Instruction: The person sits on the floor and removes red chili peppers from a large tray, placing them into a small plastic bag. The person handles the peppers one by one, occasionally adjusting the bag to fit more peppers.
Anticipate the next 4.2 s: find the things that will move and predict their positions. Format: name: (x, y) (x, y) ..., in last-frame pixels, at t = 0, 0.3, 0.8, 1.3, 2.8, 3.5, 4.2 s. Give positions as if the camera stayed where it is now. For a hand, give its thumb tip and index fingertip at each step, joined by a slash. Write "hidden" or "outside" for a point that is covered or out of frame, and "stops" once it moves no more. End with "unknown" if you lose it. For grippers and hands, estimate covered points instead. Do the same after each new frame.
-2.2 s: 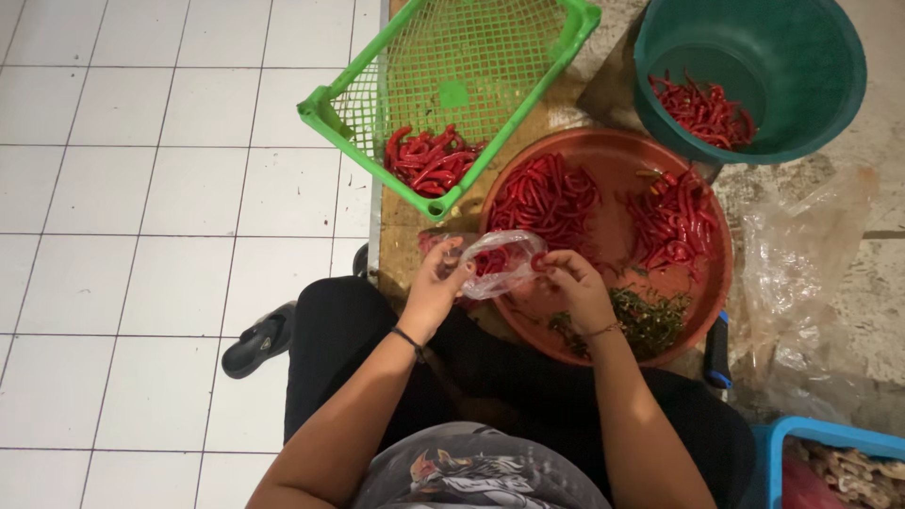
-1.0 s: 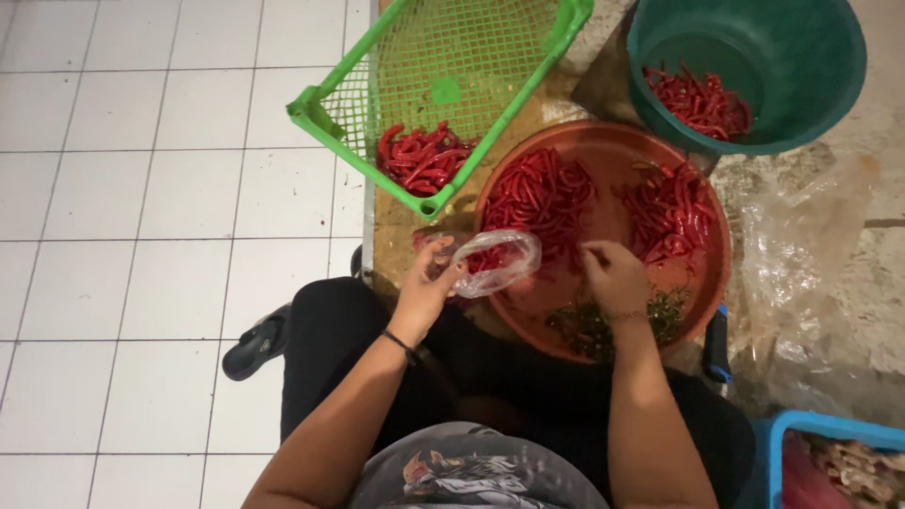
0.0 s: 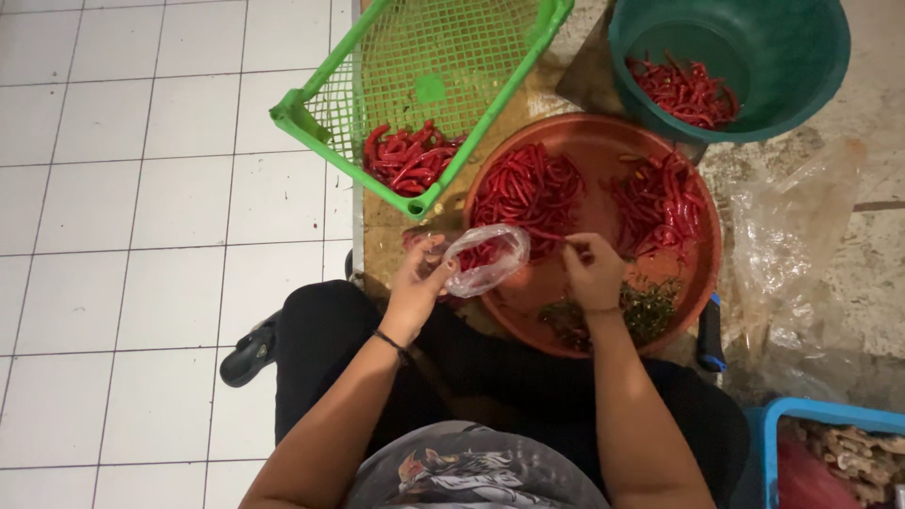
red chili pepper: (546, 236) (482, 263) hidden hidden hidden hidden hidden
red chili pepper: hidden hidden hidden hidden (568, 260) (561, 240) (486, 269)
left hand: (450, 264)/(444, 239) (452, 264)/(444, 240) (449, 267)/(442, 242) (449, 269)/(442, 243) (498, 368)/(512, 348) (490, 343)/(497, 328) (492, 341)/(501, 327)
right hand: (565, 242)/(567, 236) (507, 269)/(504, 257) (538, 265)/(535, 261) (523, 268)/(524, 265) (579, 259)/(577, 255) (572, 246)/(566, 246) (512, 267)/(509, 264)

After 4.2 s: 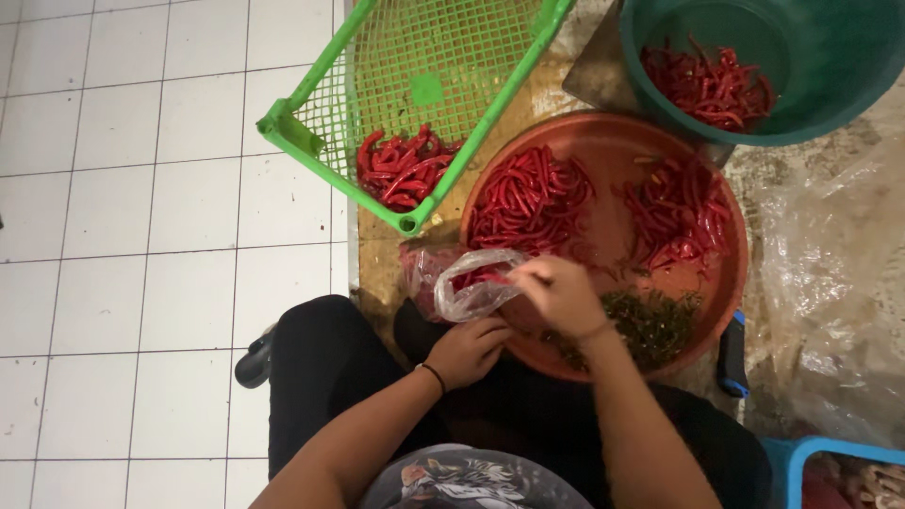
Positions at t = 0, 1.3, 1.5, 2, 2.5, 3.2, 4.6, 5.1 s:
small clear plastic bag: (461, 283) (461, 283) (461, 283) (461, 283) (457, 273) (430, 274) (475, 289) (476, 290)
red chili pepper: hidden (584, 263) (584, 256) (526, 251) hidden hidden hidden hidden
left hand: (500, 349)/(509, 334) (495, 347)/(506, 331) (492, 348)/(504, 334) (487, 369)/(494, 358) (506, 358)/(511, 343) (522, 338)/(527, 319) (469, 277)/(481, 278) (472, 281)/(487, 283)
right hand: (518, 277)/(516, 272) (600, 271)/(598, 257) (600, 261)/(601, 252) (548, 253)/(548, 245) (503, 226)/(500, 218) (513, 187)/(517, 202) (551, 249)/(552, 239) (549, 247)/(539, 232)

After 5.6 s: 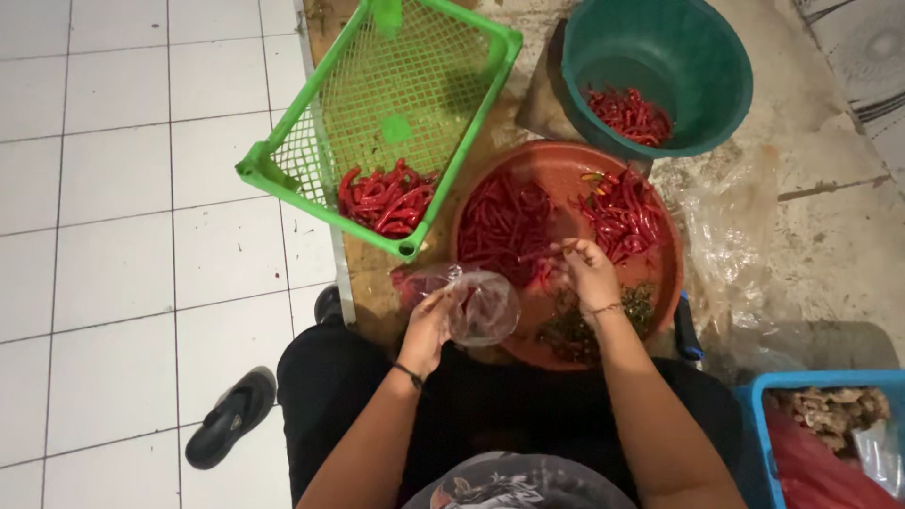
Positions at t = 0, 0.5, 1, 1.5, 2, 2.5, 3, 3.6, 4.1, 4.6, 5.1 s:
red chili pepper: (539, 254) (497, 282) (490, 280) (484, 284) (484, 288) (480, 286) (486, 291) (569, 268) (597, 265) (593, 256) (593, 259)
right hand: (567, 246)/(561, 244) (520, 284)/(511, 276) (512, 270)/(501, 269) (512, 270)/(502, 273) (494, 286)/(485, 286) (510, 287)/(492, 284) (509, 293)/(501, 284) (580, 264)/(576, 250) (601, 264)/(593, 253) (593, 269)/(593, 258) (587, 270)/(588, 259)

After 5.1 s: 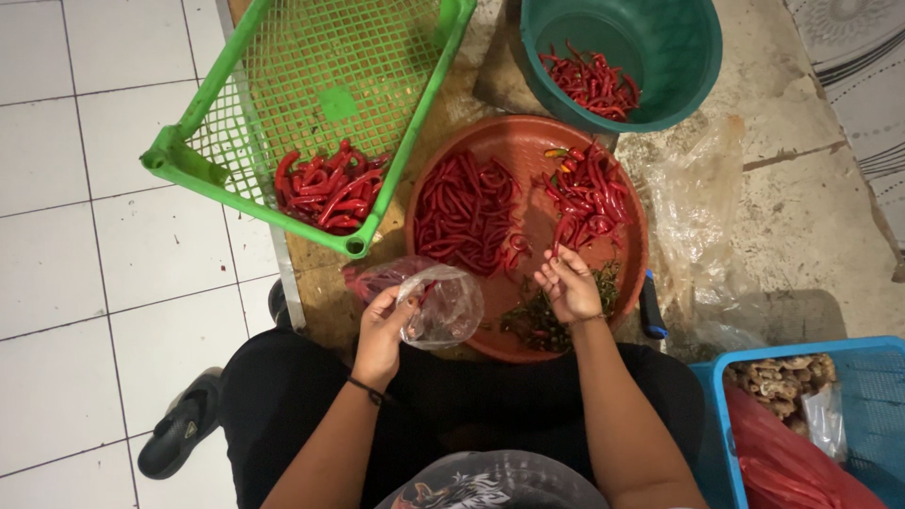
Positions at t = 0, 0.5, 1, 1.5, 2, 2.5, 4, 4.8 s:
red chili pepper: (559, 236) (580, 228) (571, 232) (626, 203) hidden hidden hidden hidden
red chili pepper: hidden hidden hidden hidden hidden (510, 235) (431, 292) hidden
left hand: (411, 300)/(418, 290) (412, 300)/(416, 290) (413, 299)/(420, 290) (414, 300)/(419, 291) (420, 303)/(426, 296) (431, 304)/(436, 295) (420, 290)/(426, 276) (421, 300)/(428, 285)
right hand: (553, 248)/(553, 237) (576, 232)/(577, 220) (575, 235)/(566, 234) (620, 210)/(629, 197) (536, 237)/(533, 231) (506, 241)/(504, 233) (441, 301)/(433, 275) (508, 242)/(510, 231)

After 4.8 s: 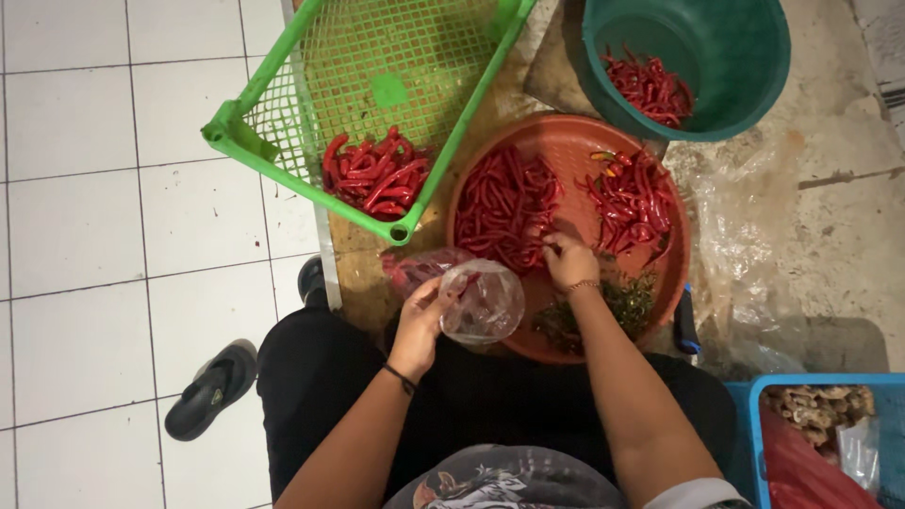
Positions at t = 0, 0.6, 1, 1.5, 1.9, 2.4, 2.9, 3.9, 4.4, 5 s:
small clear plastic bag: (468, 296) (471, 288) (470, 284) (468, 289) (468, 296) (469, 294) (472, 287) (466, 293) (466, 290) (451, 281)
red chili pepper: (537, 243) (533, 267) (492, 267) hidden hidden hidden hidden hidden hidden hidden
red chili pepper: hidden hidden hidden hidden (555, 245) (570, 239) (535, 264) hidden hidden hidden
red chili pepper: hidden hidden hidden hidden hidden hidden hidden (552, 256) (587, 248) (460, 279)
left hand: (449, 293)/(457, 278) (455, 285)/(460, 272) (456, 281)/(462, 267) (451, 287)/(458, 272) (451, 295)/(459, 281) (452, 292)/(459, 280) (456, 286)/(462, 272) (447, 293)/(453, 280) (446, 287)/(447, 270) (434, 281)/(432, 262)
right hand: (540, 242)/(543, 232) (555, 276)/(556, 268) (516, 278)/(519, 270) (524, 266)/(525, 259) (555, 237)/(560, 234) (565, 229)/(567, 223) (547, 260)/(536, 259) (564, 253)/(557, 242) (590, 248)/(594, 240) (466, 293)/(462, 278)

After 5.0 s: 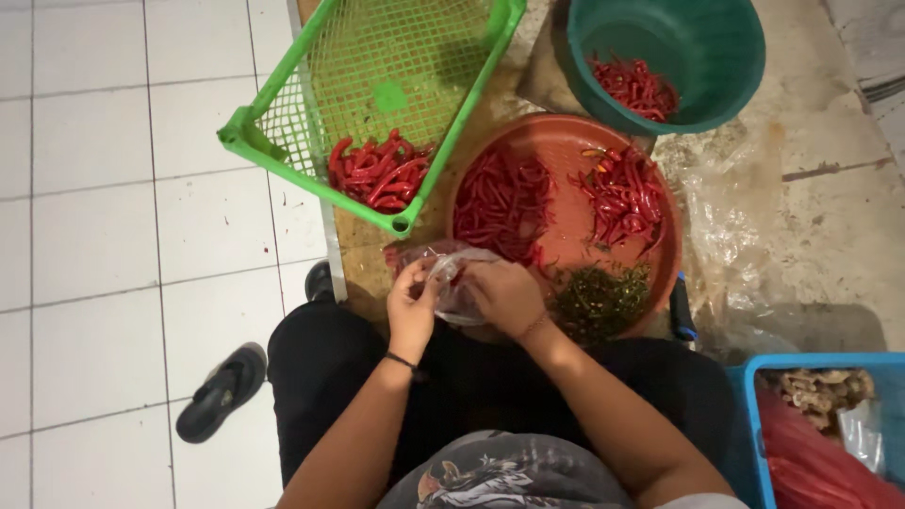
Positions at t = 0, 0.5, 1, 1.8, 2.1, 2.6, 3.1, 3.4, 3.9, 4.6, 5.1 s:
small clear plastic bag: (452, 280) (442, 283) (431, 278) (439, 268) (452, 266) (433, 255) (449, 260) (449, 270) (454, 291) (436, 273) (433, 264)
red chili pepper: hidden hidden (517, 261) (455, 269) hidden hidden hidden hidden hidden hidden hidden
left hand: (437, 280)/(434, 262) (413, 290)/(400, 266) (406, 296)/(389, 270) (422, 268)/(393, 239) (443, 245)/(434, 232) (393, 222)/(398, 218) (421, 245)/(424, 246) (413, 268)/(419, 261) (417, 288)/(425, 280) (397, 278)/(405, 267) (402, 272)/(404, 262)
right hand: (467, 288)/(463, 274) (545, 268)/(545, 263) (517, 272)/(527, 266) (474, 292)/(474, 276) (480, 252)/(485, 225) (465, 223)/(456, 213) (522, 227)/(500, 235) (520, 246)/(522, 221) (461, 239)/(460, 207) (542, 262)/(537, 254) (519, 263)/(511, 258)

